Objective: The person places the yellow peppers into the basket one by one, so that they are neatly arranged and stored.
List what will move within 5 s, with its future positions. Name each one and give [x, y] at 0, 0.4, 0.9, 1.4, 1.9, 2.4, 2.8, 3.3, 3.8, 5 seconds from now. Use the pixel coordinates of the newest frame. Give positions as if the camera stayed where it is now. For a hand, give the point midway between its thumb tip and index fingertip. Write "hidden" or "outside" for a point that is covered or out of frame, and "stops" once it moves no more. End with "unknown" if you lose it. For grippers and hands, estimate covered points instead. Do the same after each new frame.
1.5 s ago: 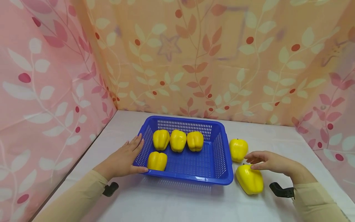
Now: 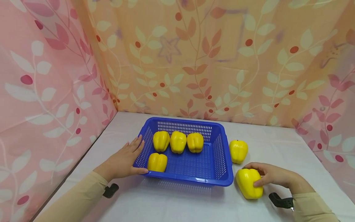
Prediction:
yellow bell pepper: [249, 183] [248, 183] [250, 175] [252, 167] [249, 155] [236, 146] [221, 143] [203, 141] [187, 144] [177, 157]
right hand: [248, 178] [248, 178] [251, 171] [252, 163] [250, 152] [237, 142] [222, 140] [203, 138] [186, 141] [175, 154]

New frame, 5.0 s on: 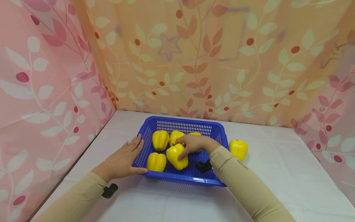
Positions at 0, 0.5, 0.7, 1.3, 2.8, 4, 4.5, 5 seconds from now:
right hand: [174, 154] [175, 158] [175, 159] [177, 161] [180, 158] [188, 142] [201, 134] [218, 129]

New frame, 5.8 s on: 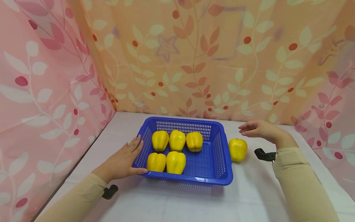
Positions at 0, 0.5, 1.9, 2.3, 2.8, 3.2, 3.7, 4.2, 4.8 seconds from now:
yellow bell pepper: [237, 150] [237, 150] [237, 150] [237, 150] [241, 147] [244, 139] [240, 133] [228, 132] [210, 139]
right hand: [241, 132] [246, 139] [237, 147] [238, 147] [243, 142] [246, 135] [241, 129] [228, 127] [209, 134]

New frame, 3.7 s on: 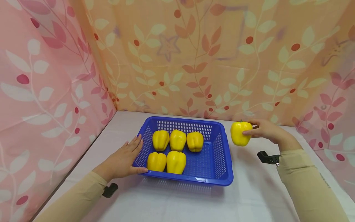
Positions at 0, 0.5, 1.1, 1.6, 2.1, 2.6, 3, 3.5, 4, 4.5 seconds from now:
yellow bell pepper: [241, 133] [228, 133] [211, 140] [201, 146] [197, 153] [196, 158] [196, 161] [197, 165] stops
right hand: [242, 129] [229, 128] [210, 134] [199, 141] [195, 148] [194, 154] [194, 158] [197, 162] stops

